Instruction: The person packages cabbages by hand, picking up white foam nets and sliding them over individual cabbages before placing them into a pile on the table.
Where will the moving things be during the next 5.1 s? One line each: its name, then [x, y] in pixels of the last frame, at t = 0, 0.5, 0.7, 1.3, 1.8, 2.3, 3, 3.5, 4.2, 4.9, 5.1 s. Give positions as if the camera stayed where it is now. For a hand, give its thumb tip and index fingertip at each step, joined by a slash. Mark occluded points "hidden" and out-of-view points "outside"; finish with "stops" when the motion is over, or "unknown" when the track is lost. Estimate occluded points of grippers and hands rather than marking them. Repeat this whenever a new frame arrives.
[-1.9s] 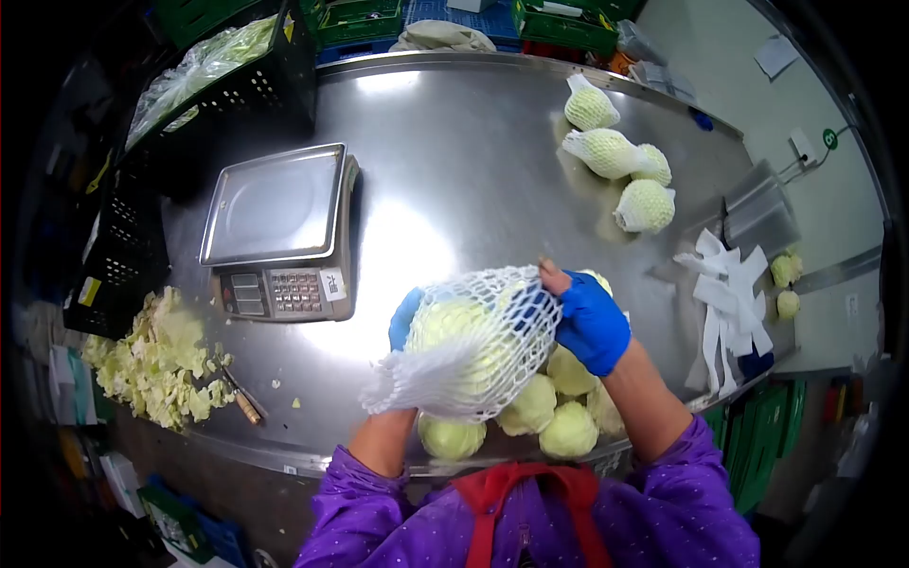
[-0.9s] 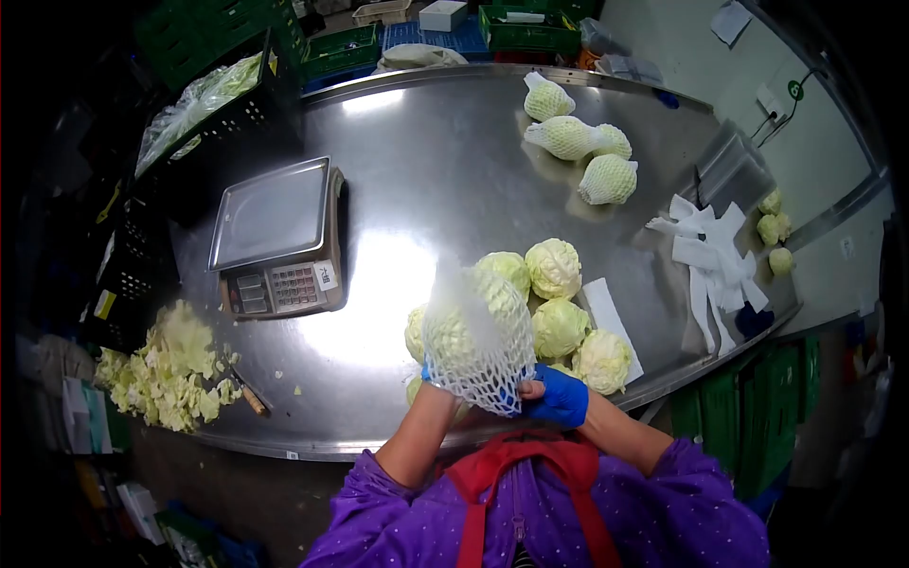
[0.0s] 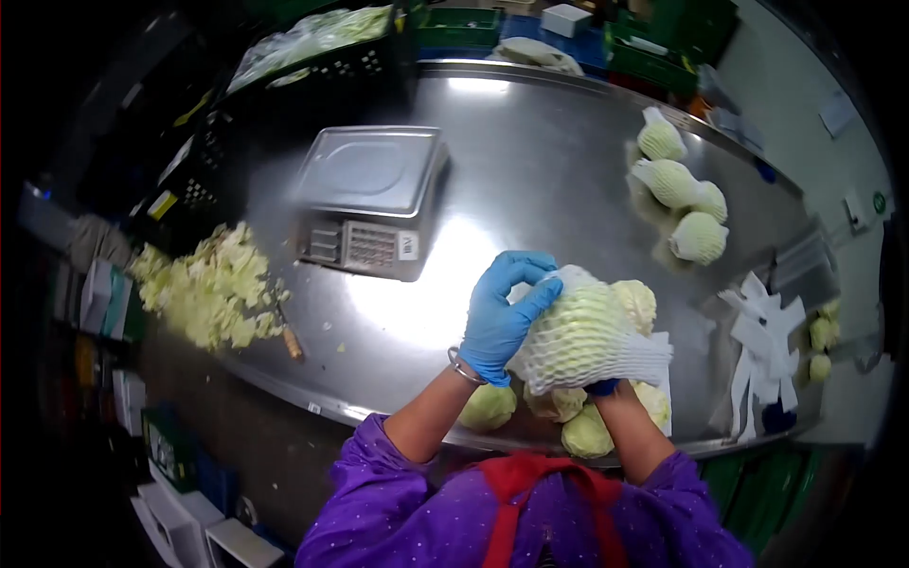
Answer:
cabbage in white foam net: [579, 334] [573, 341] [563, 332] [511, 333] [487, 349] [582, 277] [624, 176] [632, 186] stops
white foam net: hidden hidden hidden hidden hidden [762, 311] [762, 311] [757, 278] [655, 420] [640, 378] [669, 341]
left hand: [551, 283]/[550, 275] [499, 341]/[506, 326] [488, 312]/[506, 306] [481, 286]/[517, 284] [476, 320]/[508, 311] [544, 253]/[571, 253] [600, 155]/[613, 160] [622, 177]/[610, 164] [637, 323]/[640, 321] [627, 301]/[630, 301] [640, 323]/[634, 325]
right hand: [604, 307]/[571, 295] [616, 310]/[584, 296] [610, 316]/[580, 301] [554, 301]/[536, 295] [567, 284]/[562, 290] [608, 287]/[631, 238] [726, 320]/[745, 301] [762, 280]/[764, 273] [662, 332]/[663, 326] [637, 373]/[630, 371] [693, 324]/[682, 318]

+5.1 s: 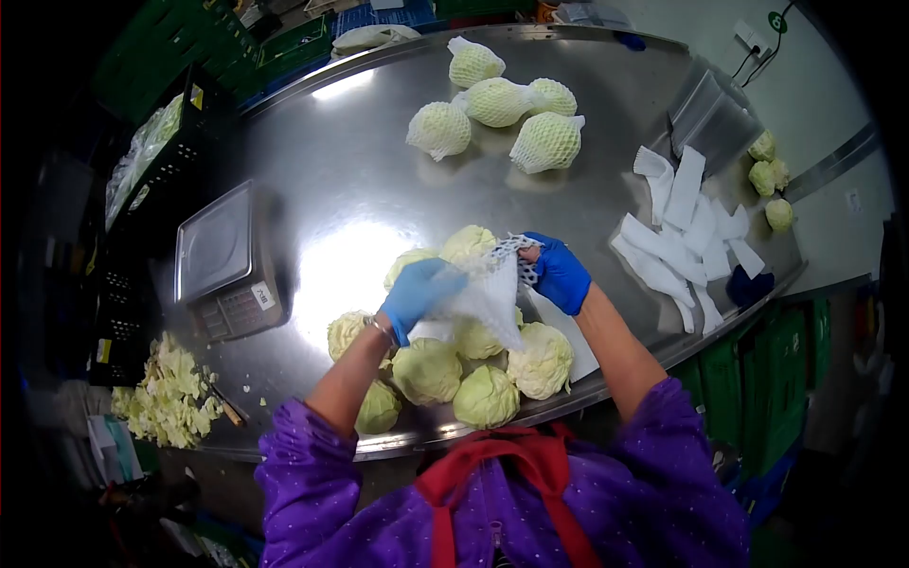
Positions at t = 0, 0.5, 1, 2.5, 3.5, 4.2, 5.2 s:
large pale cabbage: [467, 247] [496, 258] [457, 349] [420, 384] [467, 357] [464, 193] [418, 78]
white foam net: [490, 288] [512, 241] [472, 345] [420, 384] [467, 357] [463, 193] [416, 80]
white foam net: hidden hidden hidden [662, 249] [662, 249] [662, 249] [560, 263]
left hand: [458, 280]/[458, 282] [477, 226]/[473, 226] [421, 300]/[438, 292] [384, 365]/[418, 344] [384, 302]/[376, 260] [430, 168]/[466, 172] [553, 201]/[551, 184]
right hand: [516, 255]/[504, 253] [527, 248]/[523, 252] [515, 301]/[507, 302] [465, 342]/[446, 349] [485, 298]/[444, 301] [575, 229]/[576, 212] [576, 212]/[567, 189]

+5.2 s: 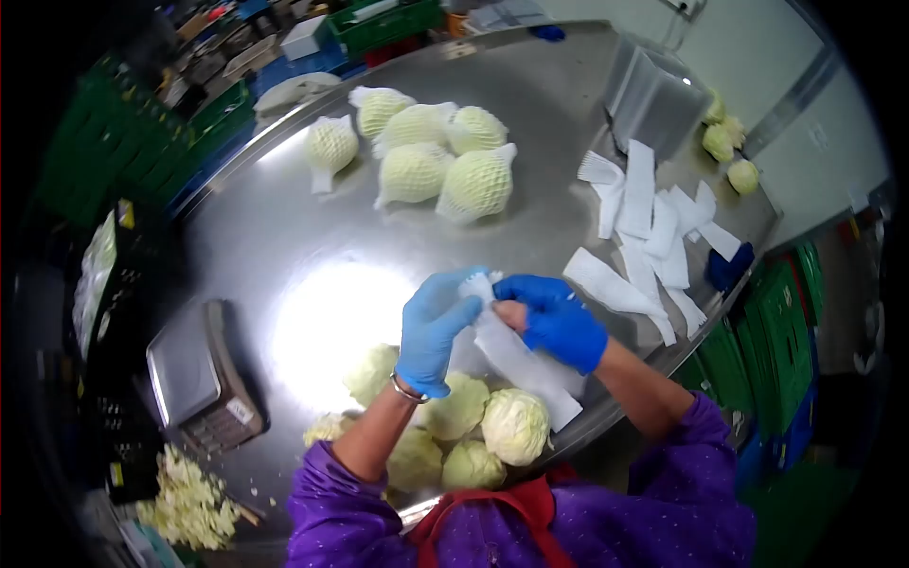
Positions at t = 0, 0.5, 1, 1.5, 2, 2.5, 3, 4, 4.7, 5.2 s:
light green cabbage: [372, 373] [372, 373] [372, 373] [372, 373] [372, 373] [372, 373] [390, 361] [359, 468] [403, 395] [350, 311]
white foam net: [508, 341] [498, 453] [478, 490] [444, 480] [393, 507] [367, 373] [392, 348] [371, 463] [374, 434] [348, 315]
left hand: [476, 301]/[471, 275] [386, 449]/[381, 448] [387, 455]/[390, 442] [357, 471]/[356, 468] [323, 484]/[320, 474] [304, 388]/[310, 393] [336, 363]/[340, 377] [316, 461]/[335, 435] [227, 468]/[216, 441] [301, 325]/[335, 291]
right hand: [504, 312]/[488, 286] [404, 425]/[395, 417] [396, 444]/[386, 436] [372, 441]/[368, 435] [345, 485]/[349, 481] [395, 339]/[383, 335] [399, 326]/[406, 322] [377, 441]/[363, 440] [366, 434]/[355, 384] [440, 273]/[432, 250]

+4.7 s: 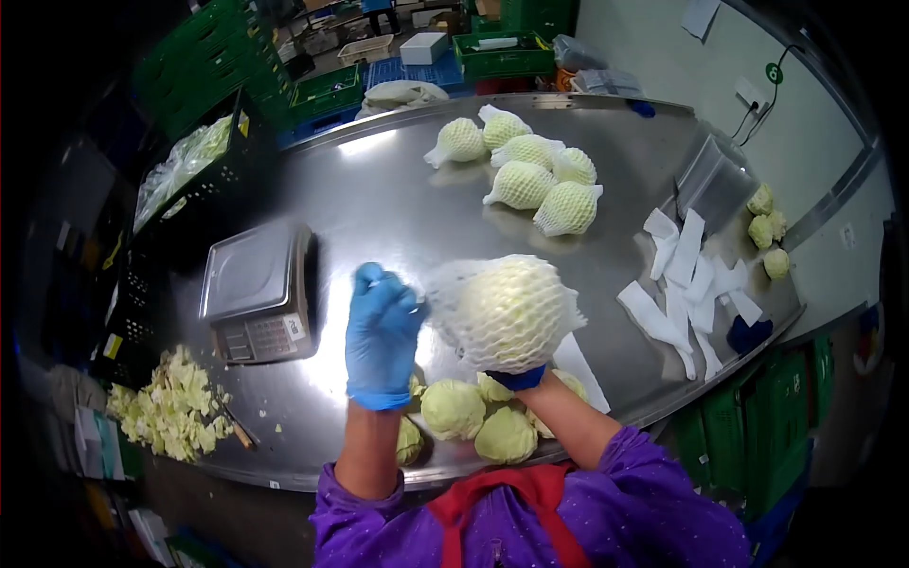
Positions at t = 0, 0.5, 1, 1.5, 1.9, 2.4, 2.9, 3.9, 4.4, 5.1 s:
light green cabbage: [508, 312] [458, 260] [466, 166] stops
white foam net: [500, 312] [457, 263] [466, 166] stops
white foam net: [655, 319] [655, 319] [637, 296] [554, 338] [559, 423] [476, 450] [424, 323] [376, 389] [385, 398] [377, 379]
left hand: [374, 288]/[376, 264] [416, 255]/[450, 242] [439, 161]/[434, 164] [526, 272]/[524, 254] [506, 356]/[509, 352] [425, 395]/[425, 394] [410, 404]/[416, 385] [360, 392]/[362, 382] [371, 395]/[379, 390] [347, 371]/[348, 371]
right hand: [468, 336]/[479, 288] [548, 244]/[543, 230] [635, 295]/[639, 286] [578, 240]/[555, 238] [516, 344]/[509, 332] [440, 378]/[437, 370] [422, 363]/[415, 355] [394, 339]/[383, 348] [393, 349]/[386, 349] [389, 349]/[391, 342]

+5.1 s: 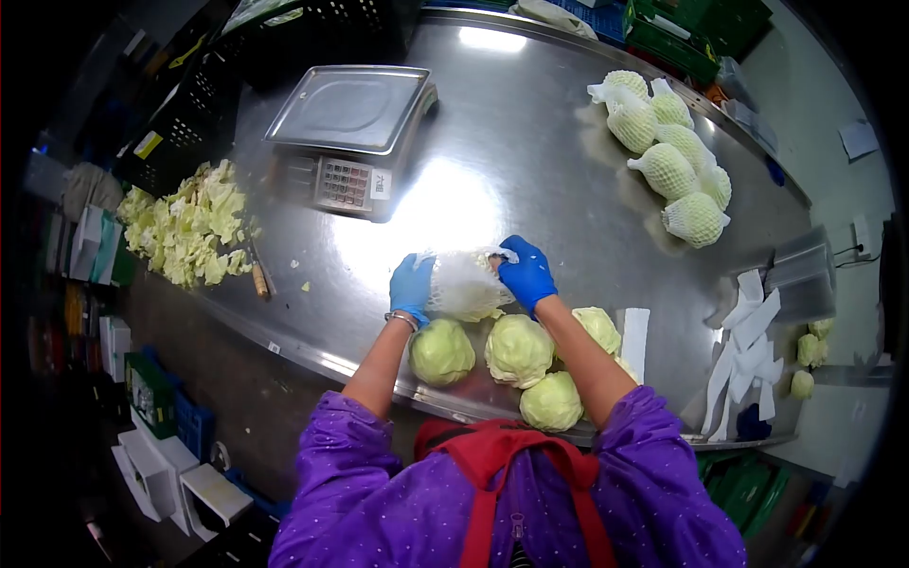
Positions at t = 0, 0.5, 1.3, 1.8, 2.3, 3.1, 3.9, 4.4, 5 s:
cream-white cabbage: [466, 284] [467, 290] [472, 315] [538, 285] [558, 258] [558, 258] [558, 258] [537, 269] [507, 400]
white foam net: [463, 284] [471, 283] [472, 290] [527, 267] [301, 335] [283, 316] stops
white foam net: [635, 341] [635, 341] [635, 341] [635, 341] [633, 364] [585, 358] [570, 267] [542, 262] [516, 403]
left hand: [427, 259]/[425, 259] [425, 239]/[456, 239] [433, 279]/[461, 272] [517, 236]/[529, 234] [273, 342]/[258, 314] [567, 266]/[575, 265] [543, 259]/[540, 256] [505, 239]/[509, 245] [484, 353]/[513, 347]
right hand: [494, 259]/[498, 252] [505, 237]/[499, 250] [502, 244]/[499, 245] [571, 245]/[568, 242] [642, 330]/[646, 314] [620, 290]/[607, 288] [604, 249]/[599, 248] [574, 241]/[569, 255] [576, 360]/[554, 352]

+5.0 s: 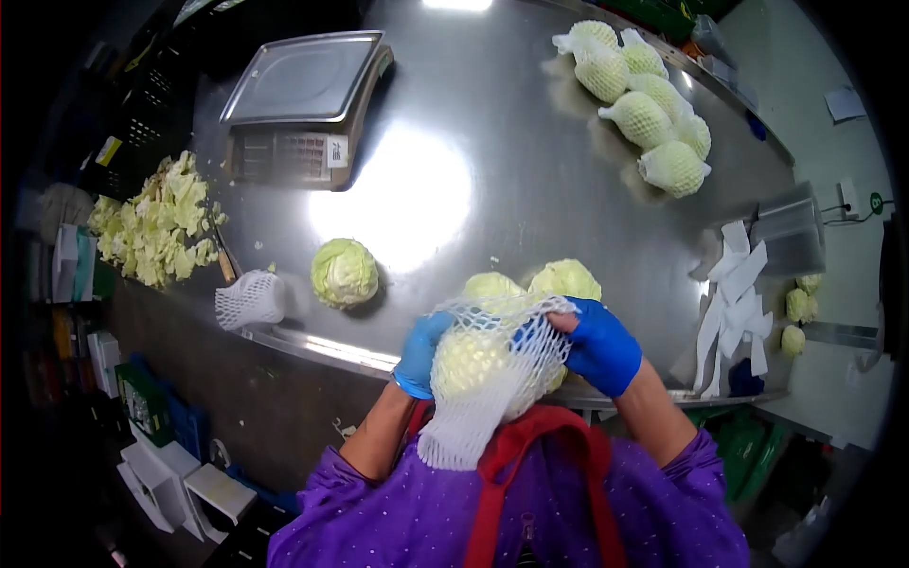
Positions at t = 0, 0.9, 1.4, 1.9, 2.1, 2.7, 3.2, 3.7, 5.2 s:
cream-white cabbage: [480, 366] [464, 340] [512, 282] [572, 215] [544, 189] [589, 105] [589, 114] stops
white foam net: [490, 369] [471, 338] [514, 281] [571, 209] [544, 191] [586, 108] [586, 118] stops
white foam net: hidden [710, 338] [710, 338] [710, 338] [710, 338] [712, 337] [701, 263] [630, 342] [335, 306]
left hand: [452, 316]/[484, 308] [417, 302]/[448, 287] [466, 247]/[497, 238] [472, 172]/[536, 177] [508, 135]/[556, 148] [592, 75]/[578, 65] [623, 228]/[625, 208] [615, 259]/[620, 256] [321, 308]/[316, 305]
right hand: [550, 318]/[526, 310] [538, 347]/[504, 329] [519, 311]/[498, 284] [672, 170]/[643, 135] [665, 175]/[646, 153] [705, 317]/[710, 312] [692, 285]/[697, 287] [629, 267]/[630, 249] [350, 271]/[345, 265]

